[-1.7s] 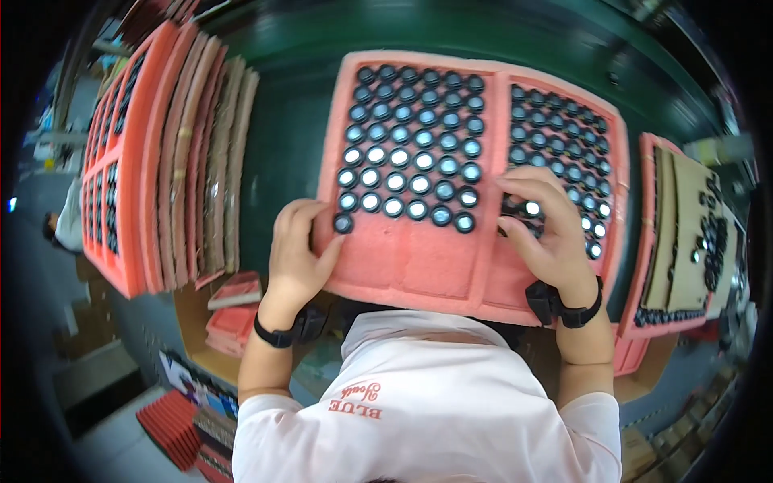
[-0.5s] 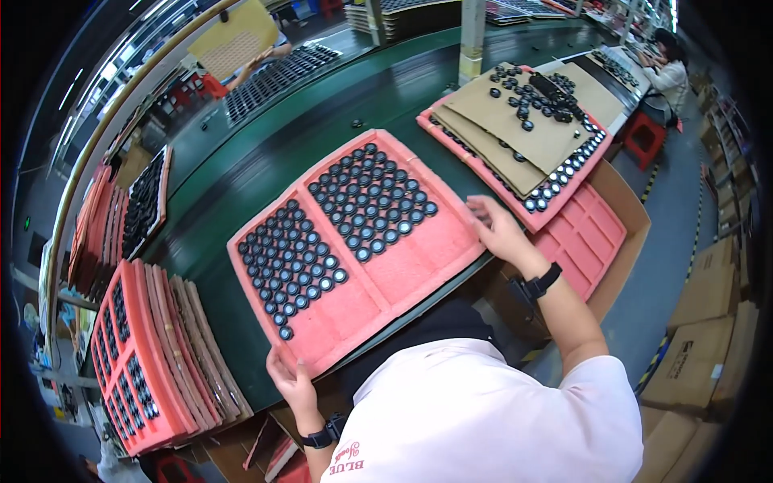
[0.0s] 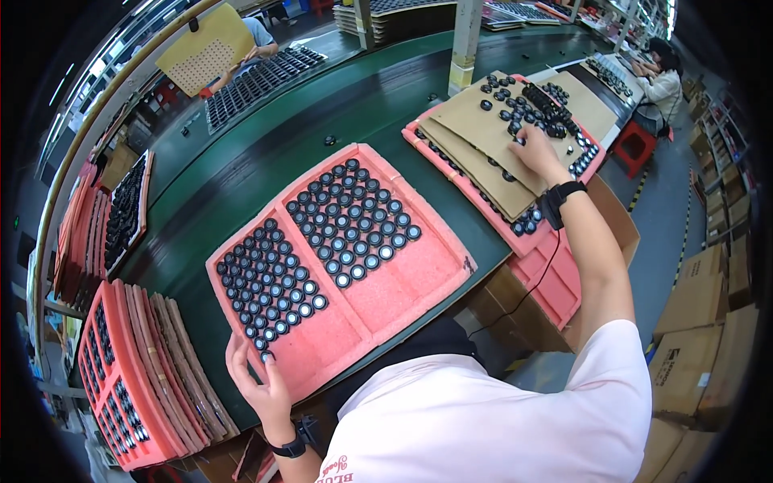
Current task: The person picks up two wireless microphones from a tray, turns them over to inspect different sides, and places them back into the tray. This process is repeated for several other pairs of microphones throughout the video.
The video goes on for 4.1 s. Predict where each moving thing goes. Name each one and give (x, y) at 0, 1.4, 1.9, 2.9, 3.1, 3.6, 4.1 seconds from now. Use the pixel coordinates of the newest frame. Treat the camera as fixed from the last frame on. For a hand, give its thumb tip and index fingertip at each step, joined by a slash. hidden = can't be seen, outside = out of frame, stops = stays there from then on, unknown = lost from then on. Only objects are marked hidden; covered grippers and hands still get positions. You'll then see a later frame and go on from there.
round black wireless microphone: (519, 140) (222, 356) (249, 361) (306, 335) (306, 332) (311, 330) (317, 336)
round black wireless microphone: (330, 140) (303, 155) (283, 176) (324, 318) stops
left hand: (265, 359)/(246, 343) (224, 357)/(220, 352) (255, 362)/(244, 354) (316, 348)/(292, 322) (318, 346)/(285, 319) (319, 344)/(301, 328) (318, 345)/(307, 324)
right hand: (519, 144)/(523, 134) (316, 148)/(306, 152) (294, 187)/(290, 180) (336, 332)/(325, 309) (340, 331)/(327, 307) (339, 333)/(327, 312) (337, 332)/(326, 313)

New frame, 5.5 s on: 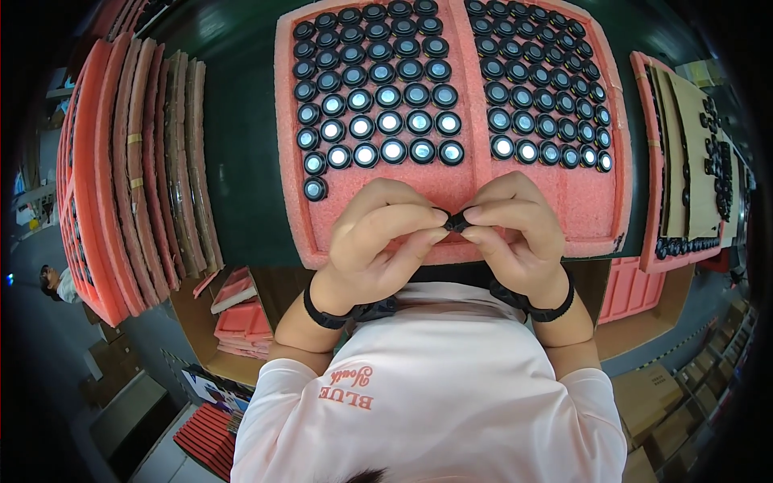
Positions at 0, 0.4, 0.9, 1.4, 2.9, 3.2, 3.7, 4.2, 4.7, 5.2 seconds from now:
round black wireless microphone: (448, 222) (438, 225) (345, 206) (344, 195) (340, 185) stops
round black wireless microphone: (461, 221) (447, 224) (385, 212) (362, 195) (366, 180) stops
round black wireless microphone: hidden hidden hidden hidden outside outside outside (372, 195) (407, 234) (418, 225)
round black wireless microphone: hidden hidden hidden hidden hidden (622, 26) (609, 14) (515, 213) (451, 232) (462, 222)
left hand: (438, 229)/(440, 213) (430, 231)/(427, 212) (333, 217)/(338, 202) (340, 215)/(336, 200) outside outside outside (374, 209)/(370, 180) (406, 251)/(405, 228) (409, 252)/(386, 188)
right hand: (459, 234)/(467, 212) (452, 234)/(457, 214) (416, 223)/(399, 205) (397, 207)/(384, 197) (625, 33)/(638, 33) (613, 28)/(627, 32) (608, 19)/outside (505, 225)/(504, 197) (445, 248)/(443, 221) (458, 245)/(470, 209)

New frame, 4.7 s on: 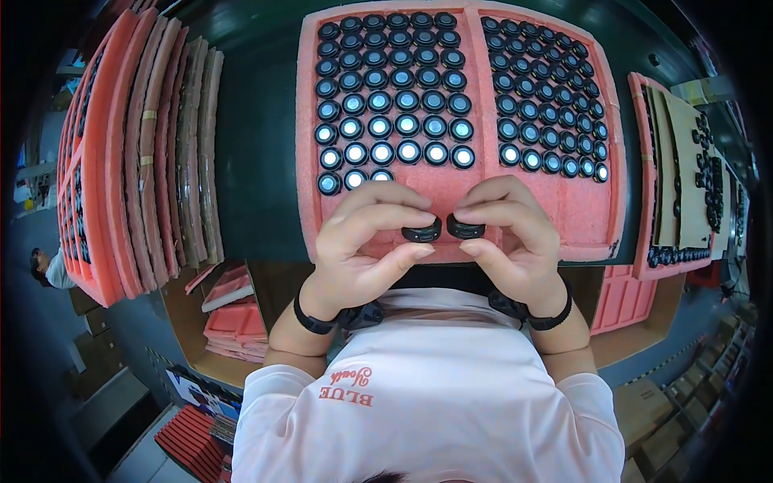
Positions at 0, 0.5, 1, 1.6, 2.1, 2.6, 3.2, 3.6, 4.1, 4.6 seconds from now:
round black wireless microphone: (422, 229) (434, 219) (437, 214) (432, 222) (429, 218) (445, 222) (373, 185) (410, 191) (407, 178) (406, 179)
round black wireless microphone: (466, 226) (477, 216) (475, 213) (471, 219) (468, 217) (463, 218) (452, 200) (445, 192) (433, 178) (433, 179)
left hand: (421, 245)/(423, 221) (424, 246)/(412, 178) (432, 243)/(422, 188) (423, 229)/(434, 192) (430, 229)/(428, 201) (435, 231)/(435, 214) (375, 199)/(366, 173) (400, 203)/(407, 190) (398, 194)/(406, 182) (401, 200)/(402, 179)
right hand: (459, 243)/(460, 214) (471, 241)/(487, 203) (469, 238)/(482, 204) (466, 235)/(470, 201) (463, 226)/(463, 202) (455, 232)/(468, 208) (457, 215)/(456, 192) (464, 205)/(455, 188) (454, 199)/(440, 182) (580, 74)/(582, 60)

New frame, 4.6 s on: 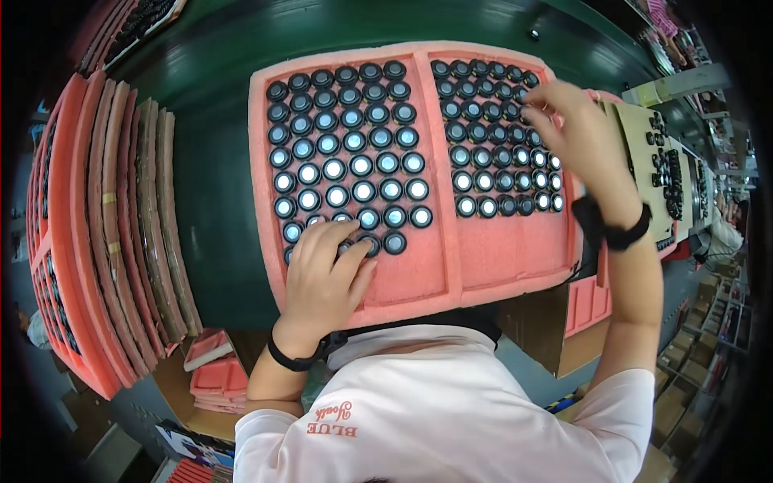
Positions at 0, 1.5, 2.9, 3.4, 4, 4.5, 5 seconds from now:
round black wireless microphone: (534, 34) (477, 276) (450, 306) (451, 322) (453, 325) (455, 320) (429, 308)
left hand: (366, 262)/(365, 245) (358, 279)/(361, 269) (434, 318)/(448, 289) (435, 326)/(443, 306) (429, 327)/(442, 314) (429, 320)/(437, 292) (425, 315)/(420, 281)
right hand: (533, 112)/(535, 97) (468, 286)/(479, 268) (454, 312)/(458, 293) (453, 320)/(460, 303) (454, 321)/(463, 307) (453, 314)/(459, 303) (440, 300)/(435, 297)

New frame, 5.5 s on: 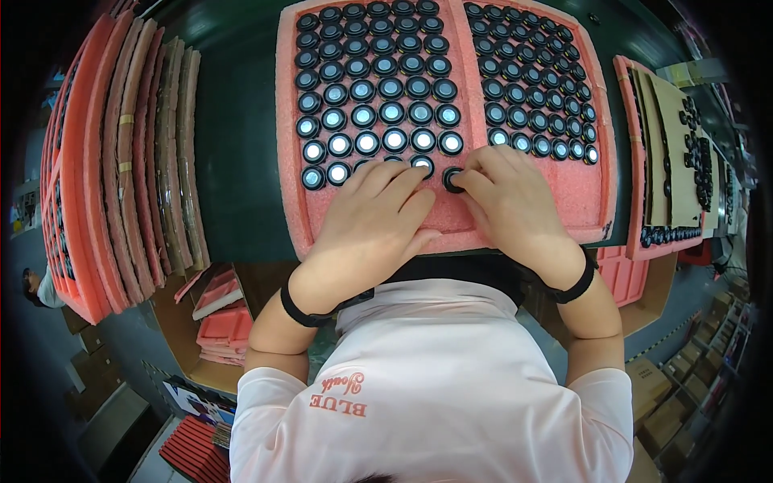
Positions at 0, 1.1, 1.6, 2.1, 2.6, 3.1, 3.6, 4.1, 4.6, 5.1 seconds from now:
round black wireless microphone: (454, 180) (452, 164) stops
round black wireless microphone: (593, 19) (593, 19) outside (674, 67) (522, 82) (507, 83) (499, 81) (505, 79) stops
left hand: (428, 231)/(427, 197) (391, 211)/(394, 181) (394, 181)/(393, 158) (474, 109)/(481, 87) (435, 93)/(434, 68) (488, 148)/(483, 89) (476, 142)/(476, 87) (481, 138)/(478, 98) (482, 134)/(477, 94) (471, 109)/(474, 78)
right hand: (473, 195)/(465, 181) (609, 50)/(605, 41) (568, 11)/outside (596, 134)/(598, 92) (483, 133)/(495, 99) (491, 123)/(497, 95) (493, 138)/(492, 105) (490, 139)/(490, 102) (483, 141)/(487, 103) (482, 132)/(484, 98)

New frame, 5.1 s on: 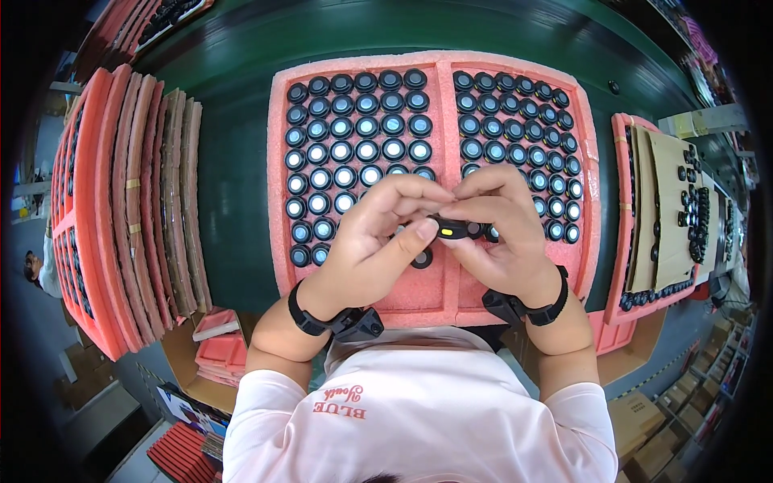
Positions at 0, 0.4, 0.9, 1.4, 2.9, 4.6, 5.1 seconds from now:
round black wireless microphone: (451, 228) (442, 228) (471, 256) (469, 266) (466, 248) hidden hidden
round black wireless microphone: (614, 87) (614, 87) (614, 87) (614, 87) (574, 109) (449, 235) (448, 241)
left hand: (432, 227)/(441, 190) (433, 229)/(436, 194) (428, 219)/(431, 187) (432, 226)/(440, 208) (431, 230)/(437, 219) (449, 257)/(460, 210) (436, 250)/(463, 225)
right hand: (448, 236)/(448, 212) (444, 232)/(442, 212) (489, 267)/(487, 243) (488, 281)/(496, 274) (577, 118)/(569, 104) (464, 237)/(466, 206) (462, 251)/(463, 225)

